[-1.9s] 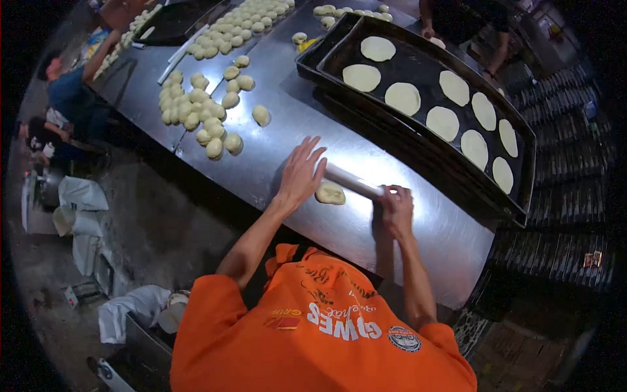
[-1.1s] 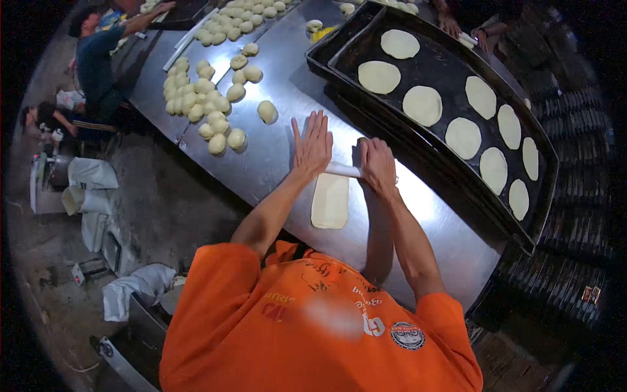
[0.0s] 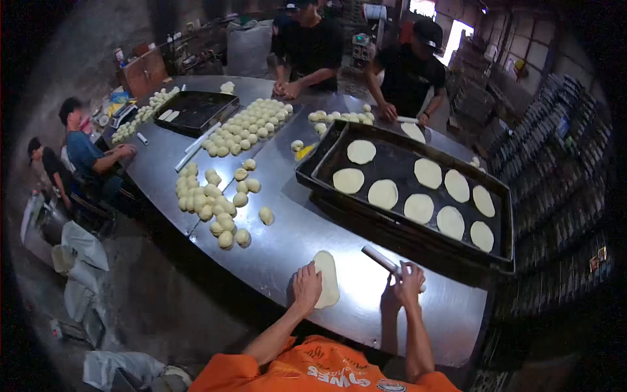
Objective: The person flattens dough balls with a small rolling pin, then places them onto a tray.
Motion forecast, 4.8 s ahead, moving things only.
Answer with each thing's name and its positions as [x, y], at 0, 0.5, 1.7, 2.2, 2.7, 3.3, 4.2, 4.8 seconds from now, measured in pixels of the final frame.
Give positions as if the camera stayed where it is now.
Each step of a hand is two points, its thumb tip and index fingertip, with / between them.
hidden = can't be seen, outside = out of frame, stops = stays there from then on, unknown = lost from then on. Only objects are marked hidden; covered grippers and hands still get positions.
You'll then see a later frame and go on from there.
white rolling pin: [392, 268] [404, 258] stops
flattened dough piece: [325, 279] [328, 279] [396, 144] [396, 144] hidden hidden hidden hidden
left hand: [321, 275]/[311, 263] [314, 263]/[321, 264] [326, 235]/[329, 232] [312, 274]/[315, 268] [320, 268]/[324, 263] [301, 239]/[305, 236] [290, 254]/[295, 250] unknown
right hand: [398, 276]/[400, 265] [343, 260]/[336, 264] [526, 300]/[566, 277] unknown

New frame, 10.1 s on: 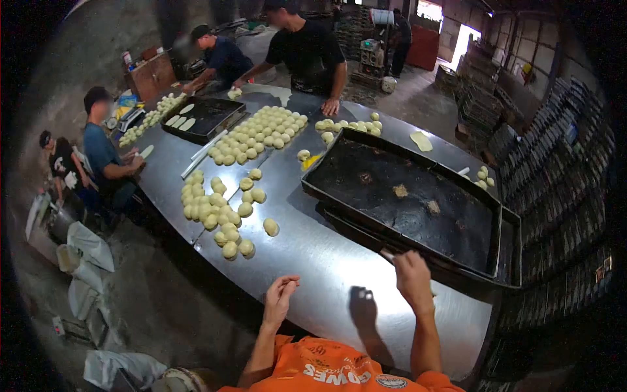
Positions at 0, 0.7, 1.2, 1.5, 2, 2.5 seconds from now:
white rolling pin: [408, 272] [390, 293] [392, 289] stops
pale dough ball: [270, 227] [272, 227] [279, 226] [322, 261] [316, 295] [319, 299]
left hand: [293, 282]/[297, 278] [279, 233]/[266, 221] [282, 228]/[277, 220] [316, 258]/[315, 247] [317, 296]/[311, 288] [323, 302]/[317, 294]
right hand: [398, 265]/[399, 259] [393, 298]/[398, 290] [393, 292]/[400, 285] stops

